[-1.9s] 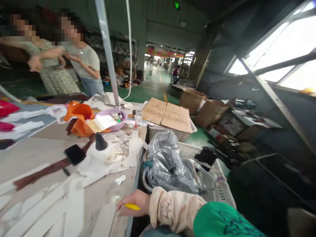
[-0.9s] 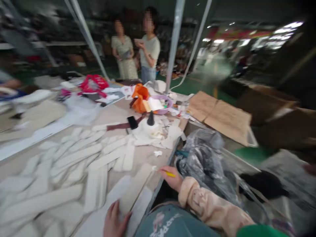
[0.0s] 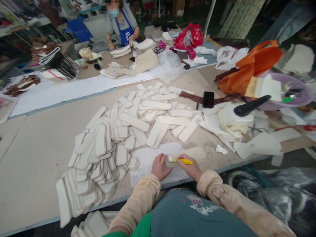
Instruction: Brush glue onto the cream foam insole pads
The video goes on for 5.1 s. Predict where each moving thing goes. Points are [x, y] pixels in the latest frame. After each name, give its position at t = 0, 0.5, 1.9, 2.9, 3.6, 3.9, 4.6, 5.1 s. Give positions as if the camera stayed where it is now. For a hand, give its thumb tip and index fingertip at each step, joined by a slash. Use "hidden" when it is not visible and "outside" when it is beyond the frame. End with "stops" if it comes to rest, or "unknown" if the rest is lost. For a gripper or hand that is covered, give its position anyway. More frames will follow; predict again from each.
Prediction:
yellow-handled glue brush: [183, 161] [207, 156] [189, 165] [195, 161] [207, 159] [213, 157] [199, 162] [209, 165]
right hand: [179, 160]/[178, 161] [203, 155]/[202, 156] [187, 162]/[188, 164] [191, 160]/[190, 161] [203, 157]/[201, 158] [211, 157]/[207, 155] [198, 161]/[195, 160] [204, 164]/[200, 162]

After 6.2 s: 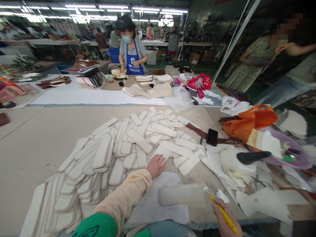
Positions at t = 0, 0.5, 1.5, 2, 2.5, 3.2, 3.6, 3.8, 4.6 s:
yellow-handled glue brush: [222, 213] [234, 226] [229, 218] [214, 199] [213, 199] [208, 196] [208, 196] stops
cream foam insole pad: [177, 149] [179, 148] [196, 216] [184, 193] [183, 193] [181, 193] [181, 193] [181, 193] [183, 195]
left hand: [165, 167]/[166, 162] [171, 149]/[171, 147] [177, 225]/[173, 217] [161, 196]/[160, 190] [161, 196]/[160, 191] [161, 194]/[161, 190] [161, 194]/[161, 189] stops
right hand: [215, 209]/[215, 203] [226, 222]/[226, 215] [218, 217]/[223, 213] [207, 197]/[209, 196] [207, 197]/[207, 197] [204, 194]/[204, 194] [205, 193]/[205, 192] stops

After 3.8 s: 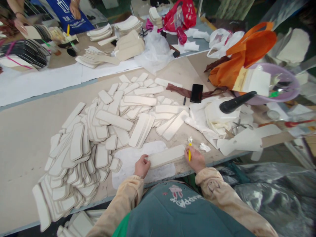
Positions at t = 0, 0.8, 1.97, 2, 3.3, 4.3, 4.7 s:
yellow-handled glue brush: [190, 151] [192, 151] [164, 164] [164, 163] [196, 152] [192, 133] [193, 132]
cream foam insole pad: [167, 155] [169, 156] [172, 155] [173, 155] [169, 159] [154, 169] [156, 167]
left hand: [148, 162]/[148, 157] [149, 162]/[149, 156] [150, 162]/[150, 156] [150, 162]/[150, 156] [149, 164]/[150, 161] [143, 183]/[146, 171] [141, 178]/[149, 171]
right hand: [187, 151]/[187, 150] [186, 151]/[188, 148] [164, 170]/[163, 165] [163, 170]/[162, 165] [188, 153]/[191, 149] [174, 136]/[184, 131] [177, 135]/[185, 130]

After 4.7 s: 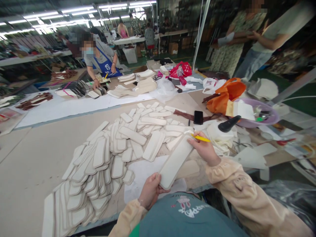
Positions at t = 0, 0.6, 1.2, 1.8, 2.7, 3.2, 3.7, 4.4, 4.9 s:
yellow-handled glue brush: [200, 138] [200, 139] [194, 140] [188, 138] [183, 138] [185, 140] [210, 162] [256, 171] [240, 149]
cream foam insole pad: [176, 162] [177, 162] [174, 163] [171, 162] [167, 162] [140, 141] [135, 118] stops
left hand: [162, 174]/[166, 174] [167, 179]/[168, 175] [163, 178]/[164, 178] [159, 173]/[162, 177] [153, 172]/[157, 176] [135, 135]/[138, 138] [134, 122]/[130, 119] [169, 180]/[174, 167] [165, 182]/[166, 167]
right hand: [189, 139]/[194, 137] [190, 139]/[195, 139] [185, 139]/[189, 140] [178, 141]/[184, 139] [174, 139]/[179, 138] [178, 139]/[181, 139] [203, 160]/[204, 159] [247, 164]/[242, 165] [232, 145]/[231, 146]

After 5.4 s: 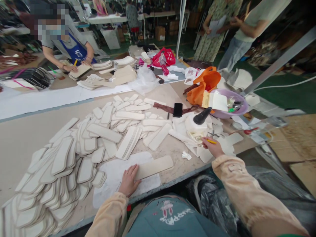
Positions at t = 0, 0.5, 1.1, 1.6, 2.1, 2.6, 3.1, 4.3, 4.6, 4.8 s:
yellow-handled glue brush: [209, 141] [212, 144] [209, 146] [206, 163] [148, 172] [147, 171] [174, 165] [162, 171] [178, 168] [180, 169]
right hand: [202, 139]/[202, 139] [204, 143]/[203, 142] [204, 144]/[204, 143] [199, 159]/[197, 159] [144, 171]/[144, 173] [143, 171]/[143, 173] [168, 162]/[169, 163] [157, 169]/[158, 172] [172, 164]/[173, 166] [174, 166]/[176, 166]

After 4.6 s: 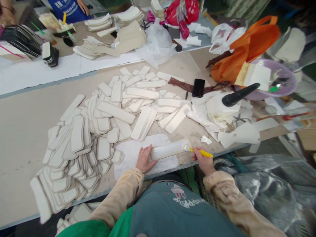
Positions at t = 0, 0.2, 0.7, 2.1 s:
yellow-handled glue brush: [200, 152] [202, 153] [167, 155] [200, 150]
right hand: [194, 149]/[194, 150] [197, 150]/[196, 150] [162, 154]/[161, 155] [195, 148]/[194, 146]

